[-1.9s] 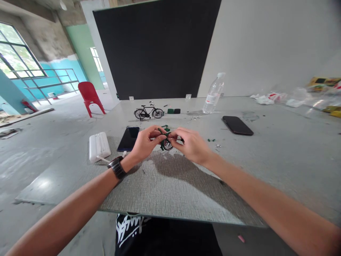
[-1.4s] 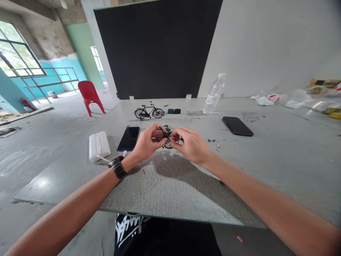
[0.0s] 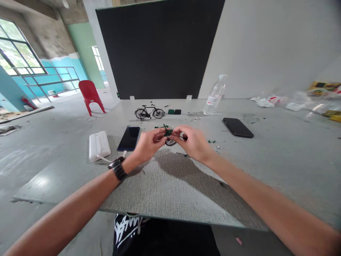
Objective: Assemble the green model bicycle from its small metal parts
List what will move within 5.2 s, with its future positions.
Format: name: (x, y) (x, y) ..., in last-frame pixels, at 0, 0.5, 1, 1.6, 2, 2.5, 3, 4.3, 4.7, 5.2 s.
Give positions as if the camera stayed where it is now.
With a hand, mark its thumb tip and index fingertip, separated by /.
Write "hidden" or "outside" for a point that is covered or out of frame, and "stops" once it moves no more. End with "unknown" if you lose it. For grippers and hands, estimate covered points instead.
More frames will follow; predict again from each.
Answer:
spoked front wheel with green fork: (170, 138) (171, 138) (171, 139) (171, 135) (172, 138) (169, 132) (167, 130) (173, 141) (174, 140) (172, 137)
left hand: (168, 138)/(171, 131) (169, 137)/(171, 131) (169, 137)/(170, 133) (169, 139)/(167, 131) (171, 137)/(172, 131) (166, 133)/(164, 126) (164, 130)/(162, 124) (168, 134)/(166, 128) (167, 133)/(165, 126) (171, 139)/(167, 136)
right hand: (170, 135)/(174, 138) (173, 134)/(174, 137) (173, 133)/(173, 137) (175, 130)/(176, 133) (174, 133)/(174, 134) (176, 131)/(174, 126) (172, 138)/(173, 138) (174, 140)/(174, 143) (175, 140)/(172, 142) (174, 135)/(175, 139)

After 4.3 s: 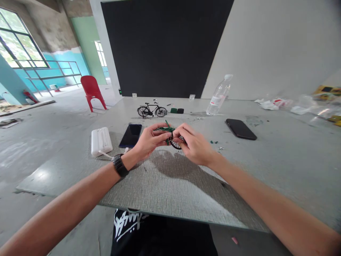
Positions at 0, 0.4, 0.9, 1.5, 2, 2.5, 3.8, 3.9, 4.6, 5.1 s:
spoked front wheel with green fork: (176, 140) (177, 139) (176, 136) (174, 137) (175, 138) (177, 140) (174, 134) (176, 133) (176, 133) (175, 136)
left hand: (172, 133)/(169, 126) (171, 131)/(168, 124) (174, 138)/(170, 135) (172, 136)/(172, 137) (176, 141)/(172, 127) (175, 144)/(176, 129) (171, 134)/(165, 130) (171, 132)/(166, 128) (172, 132)/(173, 128) (172, 131)/(173, 131)
right hand: (177, 139)/(176, 141) (178, 139)/(175, 141) (177, 134)/(178, 138) (177, 134)/(177, 139) (180, 136)/(178, 139) (179, 135)/(179, 139) (171, 142)/(171, 132) (176, 136)/(173, 129) (175, 131)/(178, 130) (175, 132)/(176, 132)

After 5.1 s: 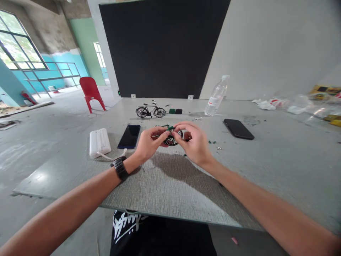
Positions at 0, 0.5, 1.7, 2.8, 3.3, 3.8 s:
spoked front wheel with green fork: (173, 137) (173, 138) (172, 140) (166, 135) (171, 128) (170, 128)
left hand: (170, 132)/(171, 131) (170, 132)/(170, 133) (169, 133)/(170, 129) (162, 128)/(162, 127) (160, 121)/(165, 128) (162, 122)/(164, 131)
right hand: (173, 132)/(174, 133) (172, 135)/(173, 136) (171, 136)/(172, 136) (177, 135)/(169, 129) (175, 130)/(176, 127) (174, 132)/(175, 123)

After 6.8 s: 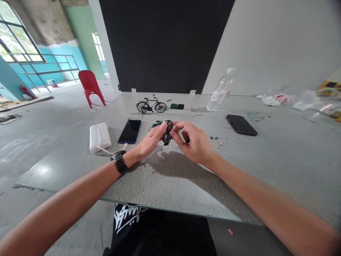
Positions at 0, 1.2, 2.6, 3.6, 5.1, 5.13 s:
spoked front wheel with green fork: (167, 132) (165, 148) (163, 132) (161, 134) (167, 133) (168, 134)
right hand: (172, 133)/(175, 134) (170, 147)/(169, 146) (168, 141)/(168, 131) (178, 129)/(180, 130) (175, 128)/(175, 125) (175, 128)/(175, 124)

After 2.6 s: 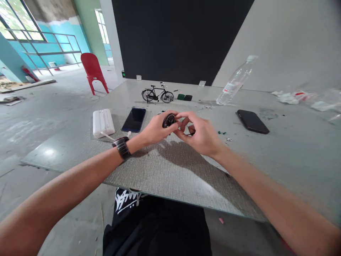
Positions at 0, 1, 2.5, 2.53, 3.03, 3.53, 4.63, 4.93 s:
spoked front wheel with green fork: (170, 122) (167, 124) (175, 124) (175, 124) (198, 108) (199, 117) (199, 117) (194, 118)
green model bicycle frame with rear wheel: (169, 114) (169, 114) (169, 114) (169, 114) (169, 114) (175, 116) (181, 127) (182, 131)
left hand: (178, 124)/(181, 119) (176, 139)/(172, 120) (183, 128)/(175, 115) (184, 129)/(175, 115) (172, 106)/(167, 101) (176, 121)/(172, 112) (185, 125)/(186, 114) (188, 126)/(188, 118)
right hand: (175, 132)/(176, 122) (188, 119)/(190, 121) (184, 119)/(184, 115) (184, 118)/(184, 115) (211, 97)/(206, 98) (201, 105)/(198, 106) (193, 114)/(191, 112) (191, 116)/(188, 115)

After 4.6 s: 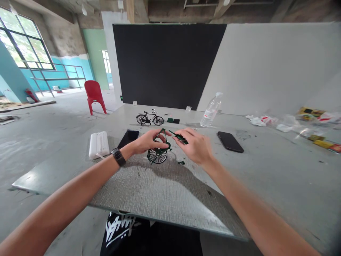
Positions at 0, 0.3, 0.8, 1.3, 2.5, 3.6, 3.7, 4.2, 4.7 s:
spoked front wheel with green fork: (181, 139) (177, 140) (179, 137) (176, 143) (175, 135) (172, 146) stops
green model bicycle frame with rear wheel: (159, 150) (159, 153) (158, 152) (156, 155) (154, 150) (150, 153) (150, 154) (152, 153) (156, 154)
left hand: (169, 146)/(171, 136) (171, 147)/(172, 140) (172, 145)/(172, 139) (172, 145)/(163, 147) (169, 138)/(164, 142) (165, 146)/(160, 147) (165, 146)/(160, 147) (166, 146)/(161, 146) (165, 145)/(157, 147)
right hand: (176, 137)/(175, 135) (174, 138)/(173, 137) (177, 138)/(174, 138) (175, 141)/(173, 143) (170, 140)/(174, 126) (172, 145)/(171, 146) (172, 145)/(172, 146) (191, 135)/(192, 132) (208, 157)/(209, 154)

